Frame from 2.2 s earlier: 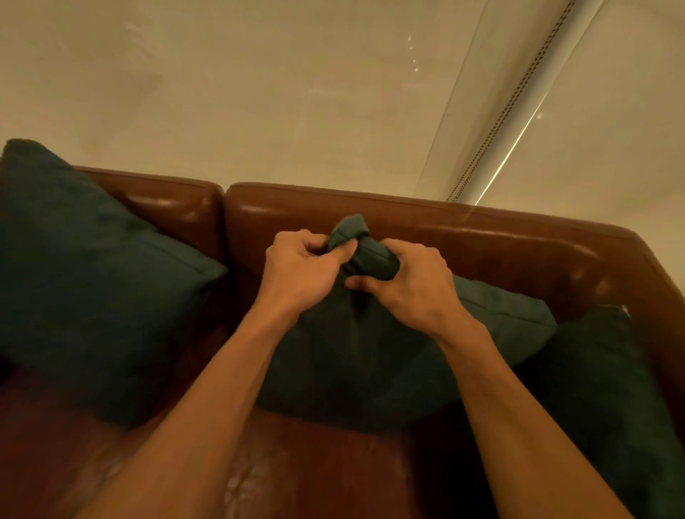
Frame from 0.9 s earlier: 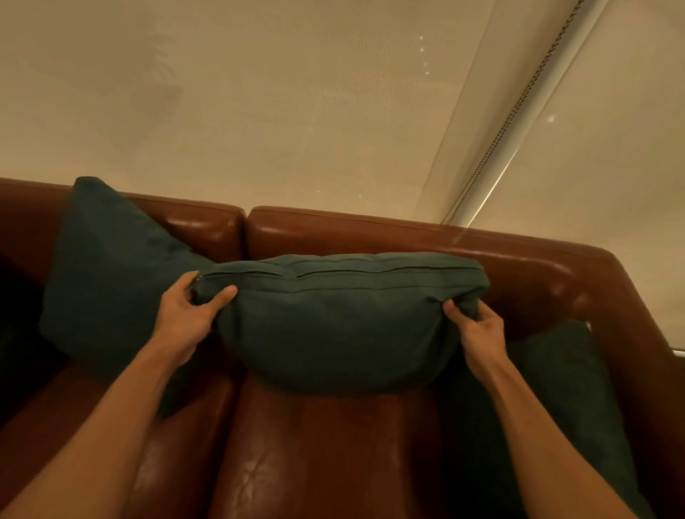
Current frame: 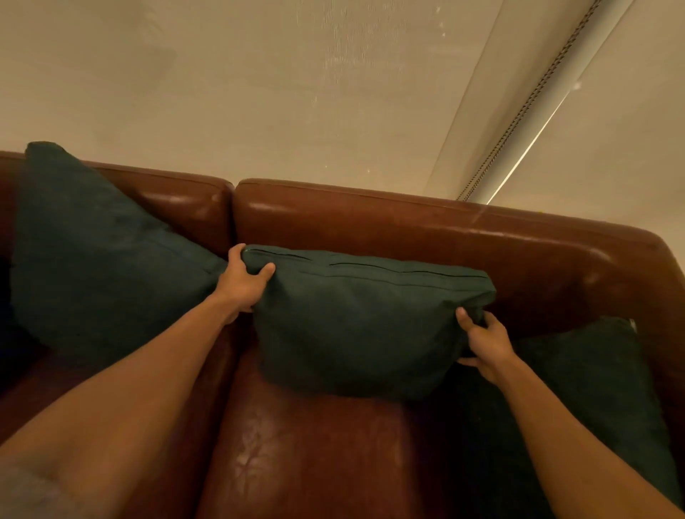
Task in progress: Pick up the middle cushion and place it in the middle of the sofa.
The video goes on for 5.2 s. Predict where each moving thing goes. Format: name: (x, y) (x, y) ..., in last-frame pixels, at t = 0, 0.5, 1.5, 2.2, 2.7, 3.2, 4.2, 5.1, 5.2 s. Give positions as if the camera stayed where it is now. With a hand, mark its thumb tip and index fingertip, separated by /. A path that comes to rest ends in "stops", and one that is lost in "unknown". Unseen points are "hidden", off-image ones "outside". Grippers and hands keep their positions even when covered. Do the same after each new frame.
dark green cushion: (364, 324) (399, 327) stops
dark green cushion: (102, 262) (102, 262) (102, 262) (102, 262) (97, 287) (86, 290) (63, 293) (5, 272) outside
left hand: (272, 262)/(246, 244) (247, 291)/(217, 269) outside outside outside outside outside/(22, 240) outside outside
right hand: (458, 309)/(467, 307) (395, 321)/(398, 313) (7, 393)/(30, 347) (35, 323)/(50, 300) (41, 222)/(96, 195) outside/(60, 214) (98, 302)/(90, 298) (156, 324)/(188, 337) (149, 335)/(146, 337)

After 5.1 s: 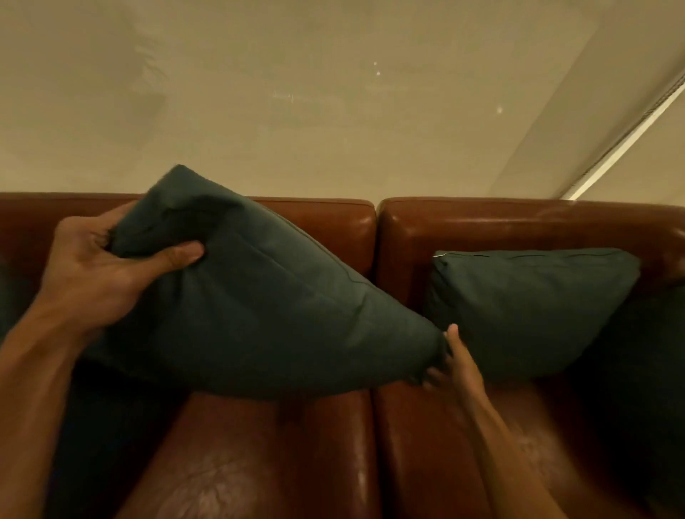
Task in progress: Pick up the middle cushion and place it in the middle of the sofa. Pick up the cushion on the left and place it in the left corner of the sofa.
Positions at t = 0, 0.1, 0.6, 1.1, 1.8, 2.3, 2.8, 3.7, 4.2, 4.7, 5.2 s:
dark green cushion: (262, 300) (245, 304) (293, 322) (331, 339) (286, 337) (238, 358) (213, 313) (289, 310) stops
left hand: (196, 245)/(189, 214) (127, 261)/(133, 235) (144, 314)/(122, 285) (261, 356)/(262, 295) (244, 355)/(237, 292) (312, 308)/(274, 249) (223, 257)/(197, 227) (209, 279)/(197, 269) (187, 287)/(169, 279) (78, 363)/(71, 338) outside
right hand: (447, 318)/(430, 335) (455, 325)/(412, 337) (425, 222)/(413, 237) (217, 331)/(232, 304) (368, 267)/(366, 272) (310, 262)/(299, 261) (374, 305)/(379, 318) (366, 271)/(388, 278) (360, 290)/(380, 296) (226, 361)/(210, 362) (45, 484)/(15, 497)

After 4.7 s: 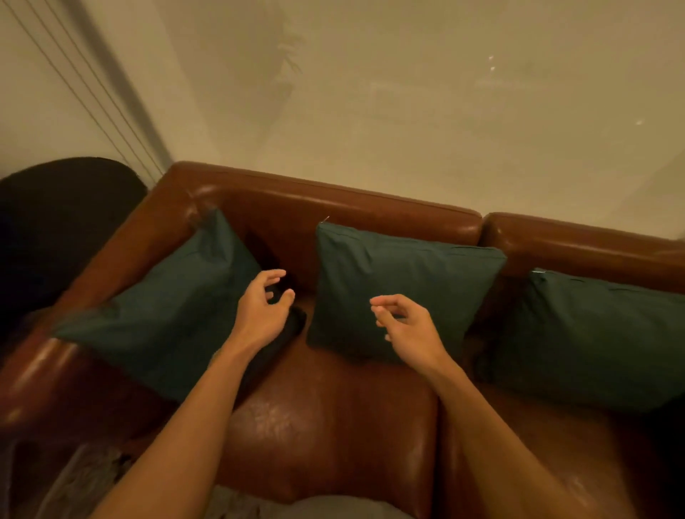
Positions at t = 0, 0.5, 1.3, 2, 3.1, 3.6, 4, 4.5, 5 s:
dark green cushion: (182, 316) (182, 316) (181, 314) (132, 291) (212, 257) (212, 319) (217, 360) (204, 368) (158, 382)
left hand: (289, 287)/(284, 271) (178, 348)/(159, 335) (180, 295)/(149, 274) (79, 275)/(62, 306) (136, 311)/(135, 301) (171, 295)/(167, 209) (192, 364)/(199, 325) (152, 362)/(164, 357) (157, 360)/(147, 287)
right hand: (376, 308)/(370, 305) (295, 342)/(283, 343) (177, 305)/(192, 282) (264, 304)/(260, 317) (264, 202)/(267, 226) (174, 281)/(198, 290) (190, 348)/(194, 339) (256, 276)/(279, 279) (156, 305)/(160, 305)

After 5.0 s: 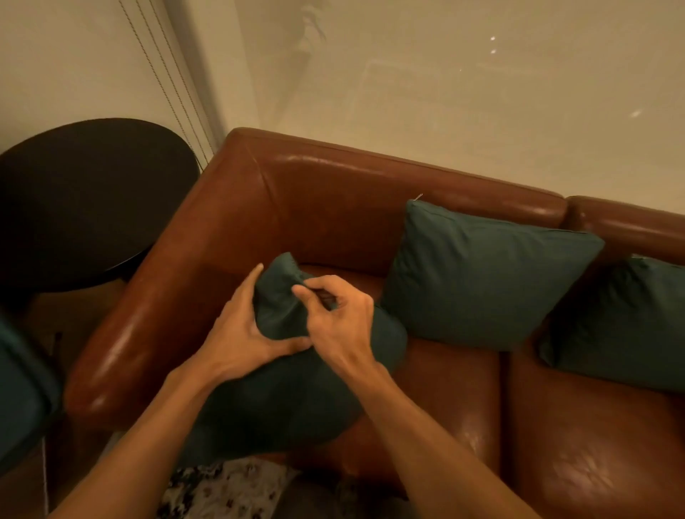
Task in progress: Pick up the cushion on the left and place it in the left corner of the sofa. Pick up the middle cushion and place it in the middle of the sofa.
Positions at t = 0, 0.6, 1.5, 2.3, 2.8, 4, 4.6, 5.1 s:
dark green cushion: (484, 275) (484, 275) (484, 275) (484, 275) (484, 275) (484, 275) (503, 269) (488, 268)
dark green cushion: (294, 369) (277, 365) (270, 310) (272, 315) (260, 341) (246, 325) stops
left hand: (303, 346)/(264, 265) (255, 320)/(245, 301) (234, 349)/(205, 335) (260, 314)/(228, 292) (239, 343)/(215, 319) (369, 306)/(367, 282) (451, 248)/(399, 241) (441, 242)/(410, 236)
right hand: (299, 286)/(303, 285) (343, 305)/(356, 301) (266, 299)/(287, 273) (272, 325)/(303, 313) (254, 356)/(289, 338) (460, 318)/(454, 315) (571, 257)/(578, 277) (552, 264)/(556, 282)

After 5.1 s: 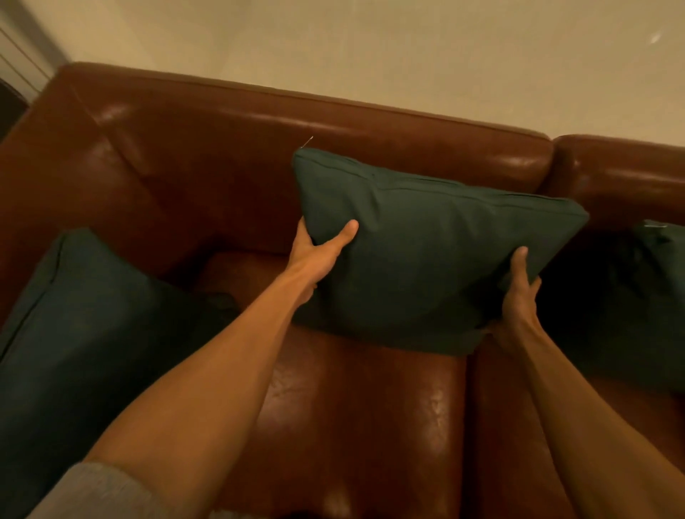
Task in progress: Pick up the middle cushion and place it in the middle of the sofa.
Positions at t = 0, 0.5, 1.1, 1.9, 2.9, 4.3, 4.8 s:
dark green cushion: (637, 305) (637, 305) (637, 305) (637, 305) outside (662, 306) (636, 305)
dark green cushion: (423, 257) (387, 251) (378, 255) stops
left hand: (355, 221)/(321, 211) (305, 219)/(275, 212) (310, 283)/(300, 265) outside/(670, 331) outside/(618, 271) (643, 314)/(576, 284) outside
right hand: (521, 245)/(532, 265) (478, 237)/(499, 251) (469, 298)/(484, 297) outside outside outside outside

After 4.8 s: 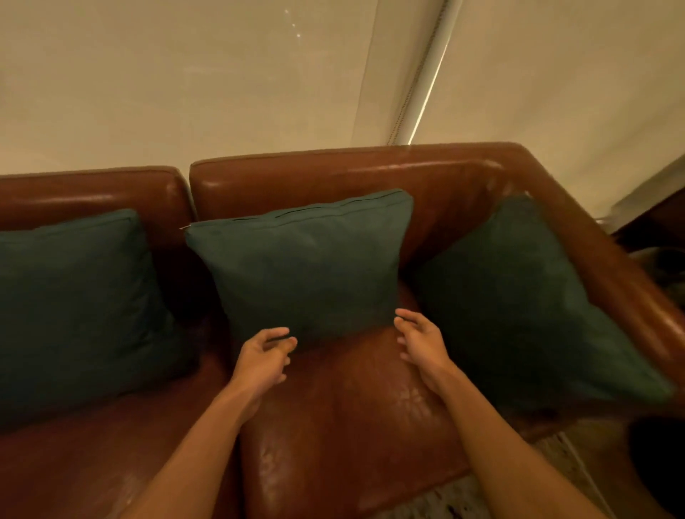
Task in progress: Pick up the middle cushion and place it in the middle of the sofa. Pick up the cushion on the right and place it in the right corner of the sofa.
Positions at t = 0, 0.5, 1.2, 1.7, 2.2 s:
dark green cushion: (524, 310) (524, 310) (510, 303) (513, 305) (532, 334)
left hand: (293, 340)/(292, 330) (457, 360)/(443, 346) (587, 329)/(507, 324) (617, 332)/(532, 324) unknown
right hand: (397, 320)/(394, 311) (535, 335)/(531, 330) (589, 317)/(585, 298) (608, 324)/(587, 305) (640, 354)/(614, 332)

